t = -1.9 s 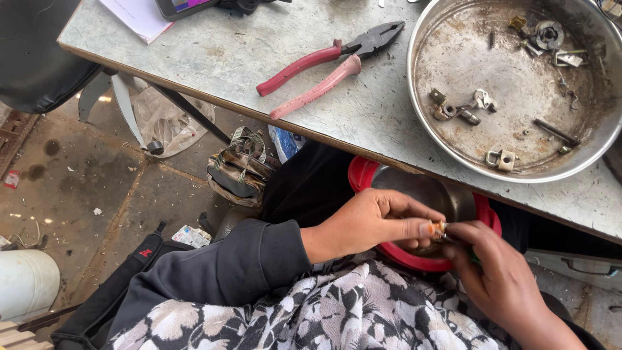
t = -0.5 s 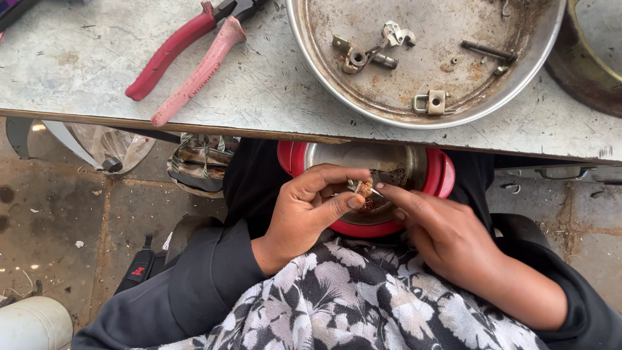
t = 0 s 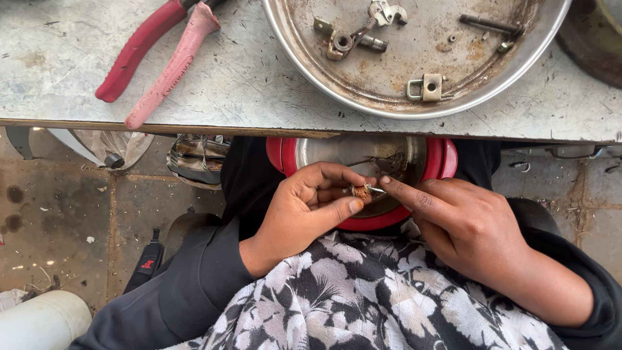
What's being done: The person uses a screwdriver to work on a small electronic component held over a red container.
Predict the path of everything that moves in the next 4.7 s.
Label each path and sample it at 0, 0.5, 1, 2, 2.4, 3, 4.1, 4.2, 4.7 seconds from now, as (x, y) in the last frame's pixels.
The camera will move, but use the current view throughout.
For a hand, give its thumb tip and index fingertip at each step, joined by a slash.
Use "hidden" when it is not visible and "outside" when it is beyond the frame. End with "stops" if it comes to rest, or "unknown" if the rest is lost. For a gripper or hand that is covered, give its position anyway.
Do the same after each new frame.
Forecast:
small metal component with copper wire coil: (362, 192) (361, 225) (365, 254) (365, 271) (363, 278) (361, 262) hidden hidden (367, 268)
green-handled screwdriver: (383, 192) (388, 231) (387, 259) (388, 274) (384, 280) (387, 264) (389, 275) (388, 275) (385, 264)
left hand: (353, 205)/(359, 182) (351, 223)/(372, 211) (357, 266)/(380, 242) (359, 283)/(380, 262) (358, 294)/(379, 269) (356, 281)/(376, 245) (356, 285)/(388, 262) (357, 285)/(388, 258) (364, 281)/(383, 248)
right hand: (418, 217)/(386, 176) (433, 259)/(393, 218) (430, 286)/(392, 245) (425, 296)/(390, 261) (428, 302)/(392, 270) (413, 280)/(388, 253) (399, 284)/(390, 277) (400, 283)/(389, 279) (414, 288)/(394, 256)

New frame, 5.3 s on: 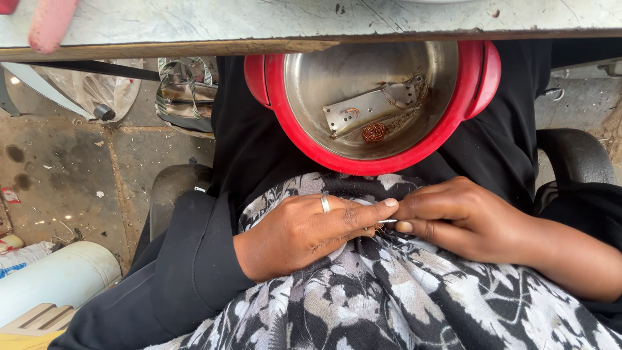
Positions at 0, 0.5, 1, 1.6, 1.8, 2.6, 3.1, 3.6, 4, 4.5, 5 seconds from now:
green-handled screwdriver: (393, 221) (394, 213) (399, 205) (395, 206) (394, 206) (383, 217) (398, 206) (390, 214) (394, 215) (391, 210) (390, 211)
left hand: (357, 235)/(392, 203) (368, 226)/(392, 197) (370, 224)/(386, 188) (366, 223)/(386, 186) (366, 223)/(384, 191) (366, 228)/(384, 196) (367, 224)/(386, 190) (362, 222)/(385, 196) (366, 228)/(384, 194) (371, 227)/(387, 188) (366, 227)/(383, 192)
right hand: (408, 230)/(398, 223) (404, 223)/(394, 217) (419, 217)/(405, 194) (418, 225)/(403, 196) (421, 231)/(404, 197) (397, 225)/(389, 219) (419, 220)/(406, 197) (429, 237)/(403, 204) (413, 228)/(399, 203) (417, 233)/(400, 200) (406, 223)/(393, 206)

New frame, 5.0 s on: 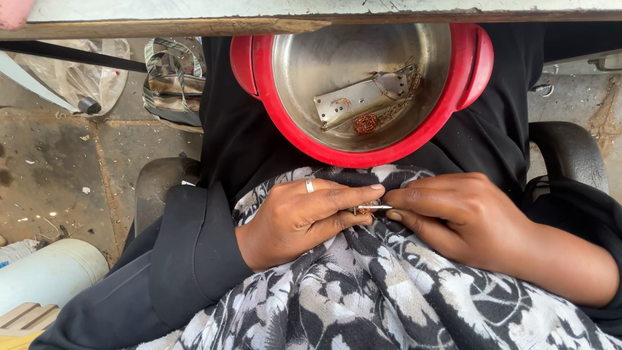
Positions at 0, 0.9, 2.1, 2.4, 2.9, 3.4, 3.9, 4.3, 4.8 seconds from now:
small metal component with copper wire coil: (363, 211) (364, 215) (364, 208) (363, 195) (354, 152) (352, 101) (353, 107) (362, 107) (363, 114)
green-handled screwdriver: (386, 207) (389, 208) (387, 204) (385, 192) (387, 158) (412, 80) (416, 108) (425, 116) (389, 155)
left hand: (362, 223)/(379, 187) (362, 226)/(383, 191) (366, 225)/(381, 184) (367, 210)/(382, 175) (355, 168)/(365, 105) (347, 125)/(356, 42) (356, 125)/(362, 83) (350, 120)/(361, 92) (355, 134)/(358, 107)
right hand: (402, 220)/(389, 203) (408, 221)/(394, 197) (402, 215)/(393, 194) (399, 206)/(391, 183) (394, 166)/(383, 177) (416, 103)/(411, 94) (384, 119)/(389, 101) (388, 117)/(394, 93) (372, 135)/(374, 114)

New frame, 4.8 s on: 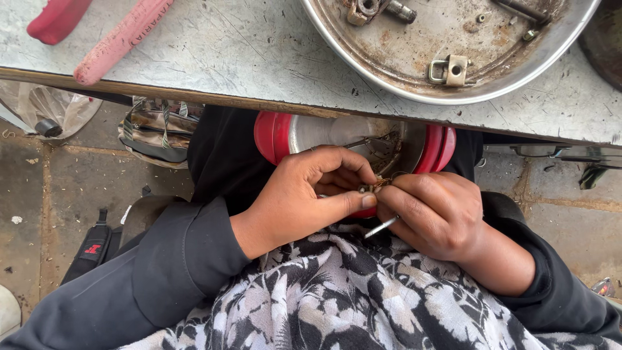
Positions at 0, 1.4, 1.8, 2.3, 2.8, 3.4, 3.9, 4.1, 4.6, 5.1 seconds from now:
small metal component with copper wire coil: (373, 187) (385, 173) (381, 172) (378, 175) (377, 176) (381, 190) (368, 165) (370, 167) (367, 158) (383, 171)
green-handled screwdriver: (392, 222) (421, 181) (417, 173) (403, 189) (421, 173) (428, 162) (384, 185) (385, 178) (391, 179) (416, 181)
left hand: (367, 202)/(370, 181) (368, 178)/(377, 166) (366, 179)/(361, 168) (369, 175)/(366, 174) (373, 192)/(377, 164) (373, 204)/(386, 180) (362, 185)/(372, 153) (364, 188)/(374, 153) (358, 170)/(365, 150) (368, 182)/(382, 157)
right hand: (377, 203)/(384, 189) (379, 187)/(398, 172) (387, 181)/(390, 173) (390, 184)/(392, 170) (401, 172)/(404, 165) (405, 163)/(410, 156) (422, 220)/(387, 170) (420, 215)/(390, 165) (397, 192)/(388, 155) (391, 198)/(402, 151)

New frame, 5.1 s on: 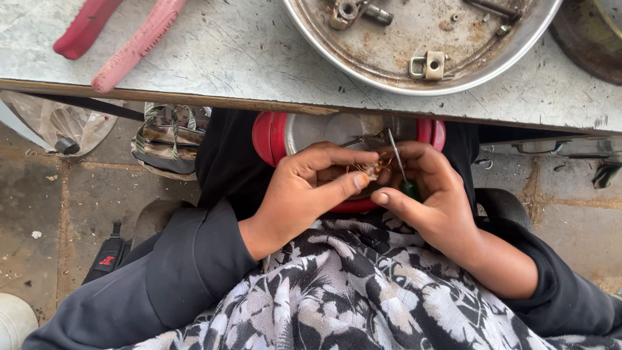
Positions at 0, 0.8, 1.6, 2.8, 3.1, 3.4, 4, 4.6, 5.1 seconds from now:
small metal component with copper wire coil: (372, 169) (379, 176) hidden (376, 175) (383, 164) (373, 165) (349, 142) (357, 158) (359, 172)
green-handled screwdriver: (404, 178) (414, 177) (385, 181) (406, 178) (411, 171) (407, 166) (386, 185) (380, 186) (391, 189)
left hand: (359, 180)/(371, 157) (364, 178)/(372, 175) (364, 176)/(365, 173) (365, 180)/(369, 175) (365, 185)/(373, 147) (362, 179)/(372, 156) (332, 149)/(342, 135) (339, 158)/(351, 132) (354, 181)/(366, 158)
right hand: (382, 195)/(390, 151) (394, 173)/(386, 168) (375, 188)/(372, 158) (377, 191)/(385, 165) (389, 178)/(403, 157) (386, 175)/(389, 170) (396, 217)/(381, 157) (399, 215)/(374, 161) (393, 210)/(375, 174)

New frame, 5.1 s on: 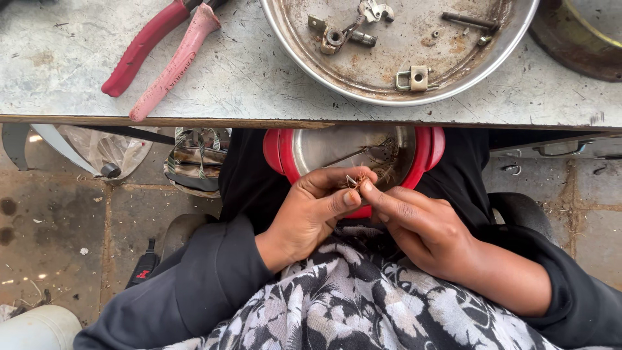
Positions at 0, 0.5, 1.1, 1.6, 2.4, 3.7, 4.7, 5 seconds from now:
small metal component with copper wire coil: (355, 182) (339, 156) (352, 162) (363, 148) (366, 169) (351, 160) (357, 165) (355, 164)
green-handled screwdriver: (385, 197) (395, 199) (373, 185) (381, 173) (408, 160) (405, 186) (383, 194) (389, 196)
left hand: (350, 191)/(361, 169) (325, 166)/(342, 145) (347, 172)/(354, 150) (358, 175)/(369, 157) (366, 187)/(366, 163) (361, 178)/(356, 152) (356, 176)/(363, 152) (354, 178)/(361, 153)
right hand: (390, 217)/(366, 183) (390, 211)/(372, 172) (379, 202)/(365, 166) (388, 191)/(377, 153) (385, 171)/(384, 162) (398, 200)/(393, 156) (378, 207)/(366, 162) (392, 215)/(370, 171)

